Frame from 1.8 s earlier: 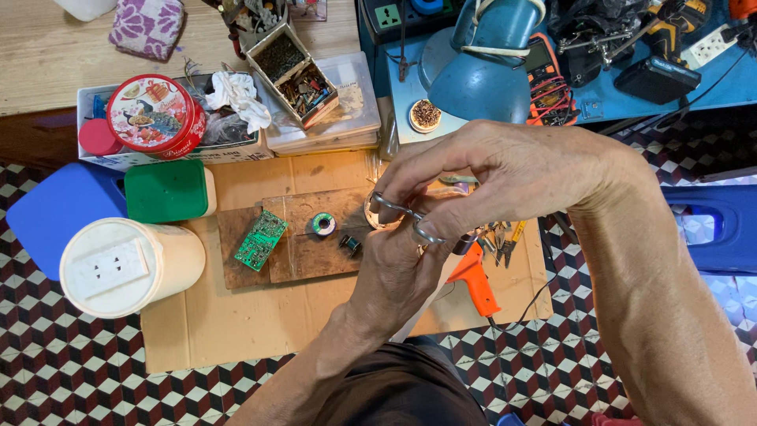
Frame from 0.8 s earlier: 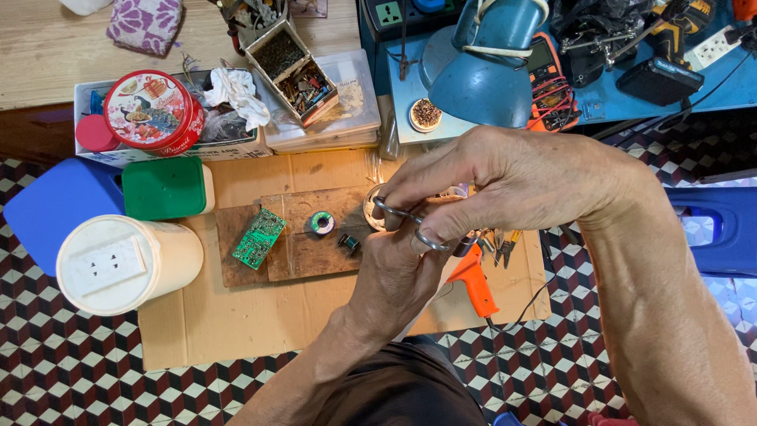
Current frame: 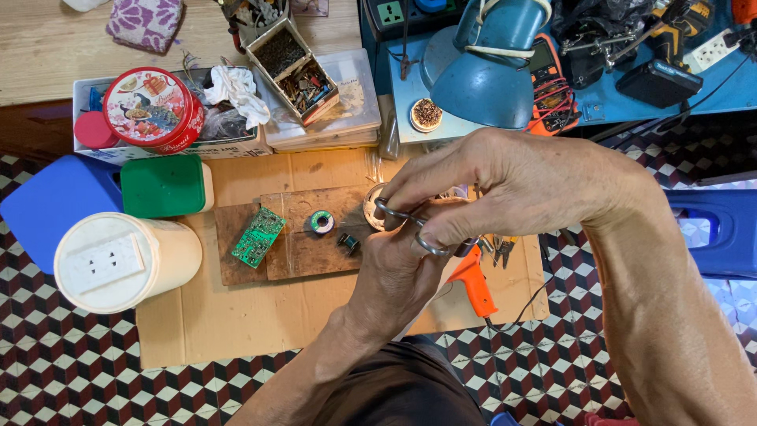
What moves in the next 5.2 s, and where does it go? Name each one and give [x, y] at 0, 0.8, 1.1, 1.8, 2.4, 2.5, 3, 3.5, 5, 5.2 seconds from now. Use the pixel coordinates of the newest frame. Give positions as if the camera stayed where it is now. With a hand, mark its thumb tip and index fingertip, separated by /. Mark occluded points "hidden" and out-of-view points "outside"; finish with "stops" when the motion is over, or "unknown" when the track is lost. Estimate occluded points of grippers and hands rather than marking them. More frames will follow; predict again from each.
white tube light with metal end cap: [435, 288] [434, 290] [436, 290] [436, 289] [443, 279] [441, 278] [435, 289] [433, 295] [430, 264] [421, 269]
steel ring-handled forceps: [420, 224] [418, 218] [419, 218] [419, 217] [424, 218] [422, 217] [420, 214] [424, 221] [492, 258] [471, 247]
left hand: [458, 235]/[458, 218] [452, 234]/[453, 221] [457, 231]/[453, 220] [456, 234]/[447, 233] [457, 234]/[462, 221] [453, 233]/[455, 220] [449, 233]/[449, 226] [454, 235]/[459, 218] [432, 251]/[448, 257] [418, 237]/[433, 252]
right hand: [429, 244]/[388, 211] [426, 246]/[390, 225] [425, 243]/[396, 225] [424, 241]/[407, 230] [434, 239]/[390, 217] [433, 235]/[392, 216] [425, 230]/[387, 195] [437, 250]/[386, 202] [468, 212]/[473, 212] [453, 203]/[449, 201]

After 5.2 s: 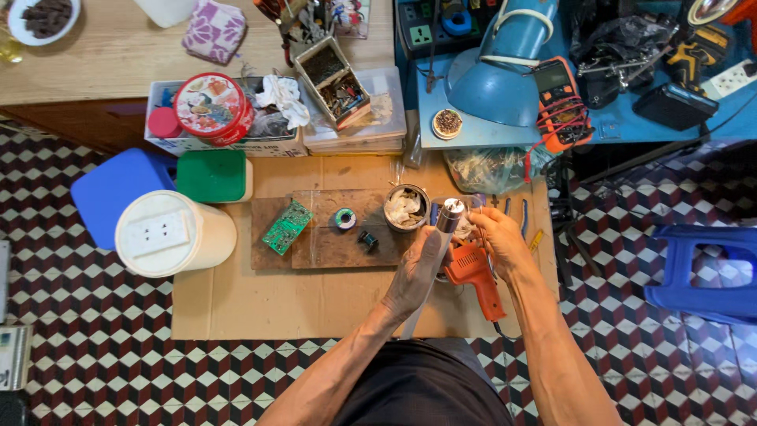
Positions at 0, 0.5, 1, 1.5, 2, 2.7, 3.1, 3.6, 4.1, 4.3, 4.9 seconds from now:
white tube light with metal end cap: [433, 267] [428, 262] [434, 273] [440, 254] [432, 251] stops
steel ring-handled forceps: [487, 259] [473, 266] [467, 244] [462, 225] [457, 209] [449, 213] [448, 215] [465, 216] [454, 217] stops
left hand: [431, 235]/[446, 253] [414, 215]/[446, 238] [438, 216]/[451, 231] [446, 195]/[448, 187] [435, 185]/[442, 185] [428, 189]/[433, 187] [426, 191]/[432, 192] [436, 190]/[441, 190] [432, 188]/[436, 192] [431, 187]/[435, 193] [422, 192]/[429, 183]
right hand: [472, 215]/[469, 213] [481, 242]/[463, 224] [448, 215]/[455, 207] [455, 204]/[459, 199] [438, 201]/[443, 194] [430, 203]/[436, 194] [428, 206]/[435, 196] [441, 210]/[441, 204] [433, 211]/[434, 203] [430, 210]/[432, 203] [435, 202]/[437, 200]

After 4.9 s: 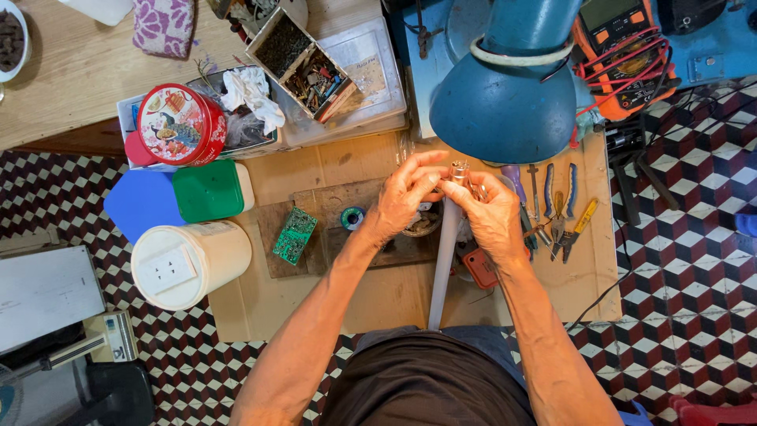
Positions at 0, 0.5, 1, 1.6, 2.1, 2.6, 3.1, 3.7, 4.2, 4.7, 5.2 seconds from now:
white tube light with metal end cap: [447, 248] [449, 254] [451, 266] [449, 294] [451, 285] [447, 303] [440, 310] [437, 302] [468, 308] [451, 299] [438, 296]
steel ring-handled forceps: [477, 192] [489, 195] [528, 249] [569, 331] [551, 367] [576, 346] [564, 302] [558, 284] [609, 340] [597, 327] [630, 291]
left hand: [433, 174]/[442, 156] [467, 205]/[462, 168] [476, 231]/[473, 187] [473, 253]/[486, 204] [483, 230]/[484, 181] [476, 253]/[480, 196] [458, 257]/[444, 209] [458, 246]/[442, 198] [492, 263]/[490, 215] [476, 255]/[479, 213] [460, 262]/[464, 232]
right hand: [450, 186]/[454, 177] [464, 185]/[466, 173] [542, 264]/[537, 253] [636, 369]/[623, 350] [616, 402]/[590, 381] [684, 401]/[659, 367] [653, 322]/[630, 308] [640, 299]/[617, 288] [702, 388]/[672, 363] [706, 398]/[668, 374] [737, 363]/[703, 345]

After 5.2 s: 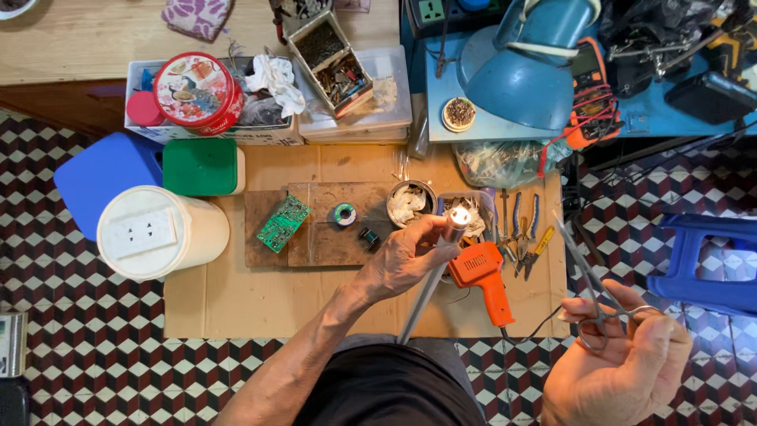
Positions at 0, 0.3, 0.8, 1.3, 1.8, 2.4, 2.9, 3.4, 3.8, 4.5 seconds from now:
white tube light with metal end cap: [431, 280] [430, 275] [432, 274] [424, 269] [432, 273] [435, 274] [429, 271] [426, 269] [425, 244] [425, 244]
steel ring-handled forceps: [588, 276] [580, 262] [534, 262] [515, 259] [510, 259] [514, 263] [514, 267] [506, 268] [459, 281] [437, 265]
left hand: [453, 252]/[455, 231] [451, 241]/[451, 220] [455, 237]/[452, 222] [445, 242]/[443, 222] [458, 245]/[454, 221] [464, 244]/[456, 234] [453, 248]/[448, 235] [425, 244]/[416, 223] [451, 272]/[462, 260] [441, 257]/[447, 252]
right hand: [663, 323]/[639, 316] [662, 310]/[637, 303] [613, 300]/[593, 284] [576, 299]/[571, 289] [558, 296]/[564, 283] [560, 298]/[562, 291] [561, 300]/[566, 290] [545, 307]/[553, 293] [507, 314]/[497, 303] [448, 314]/[467, 288]

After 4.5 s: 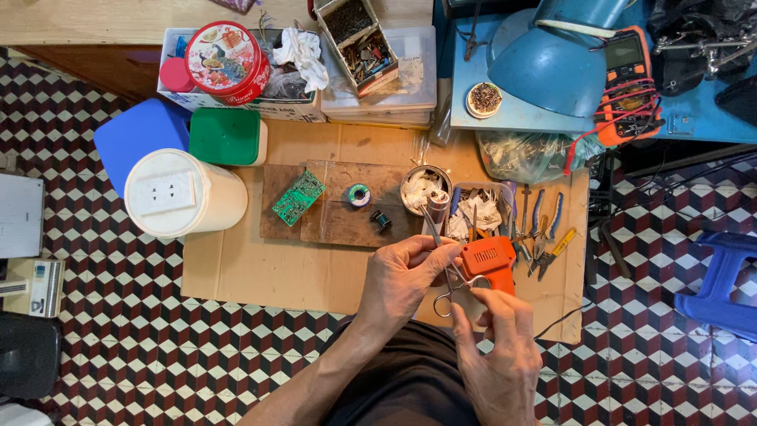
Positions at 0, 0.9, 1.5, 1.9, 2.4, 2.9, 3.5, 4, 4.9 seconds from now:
white tube light with metal end cap: [429, 232] [431, 261] [452, 272] [466, 225] stops
steel ring-handled forceps: [446, 258] [471, 255] [507, 270] [495, 269] [507, 272] [499, 265] [501, 256] stops
left hand: [450, 250]/[458, 245] [456, 224]/[451, 196] [491, 235]/[488, 207] [460, 241]/[478, 245] [496, 243]/[513, 259] [486, 238]/[503, 253] [483, 230]/[503, 239] stops
right hand: [451, 310]/[475, 285] [454, 297]/[449, 282] [513, 316]/[479, 306] [555, 307]/[481, 315] [573, 312]/[498, 310] [561, 302]/[495, 308] [560, 286]/[497, 293] [563, 278]/[497, 286] [567, 275]/[503, 283]

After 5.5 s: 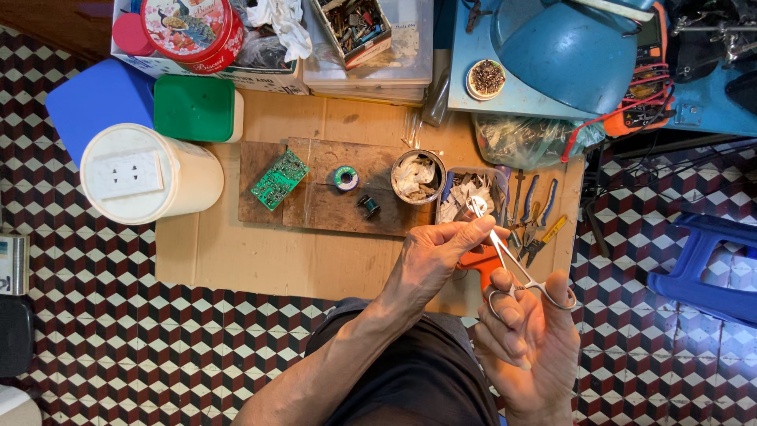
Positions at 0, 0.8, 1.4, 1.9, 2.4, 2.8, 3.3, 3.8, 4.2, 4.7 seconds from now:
white tube light with metal end cap: [461, 217] [461, 217] [461, 217] [449, 238] [447, 236] stops
steel ring-handled forceps: [500, 248] [500, 251] [501, 247] [500, 244] [500, 242] [498, 243] [497, 245] [497, 246] [497, 246] [573, 254]
left hand: [484, 222]/[504, 241] [482, 222]/[504, 245] [477, 235]/[517, 243] [460, 240]/[455, 234] [478, 225]/[464, 192] [477, 221]/[469, 196] stops
right hand: [564, 274]/[505, 281] [559, 276]/[499, 279] [563, 280]/[501, 277] [563, 278]/[491, 261] [564, 276]/[495, 263] [560, 272]/[501, 272] [557, 273]/[507, 282] [559, 270]/[506, 284] [575, 268]/[494, 284] [658, 301]/[551, 292]

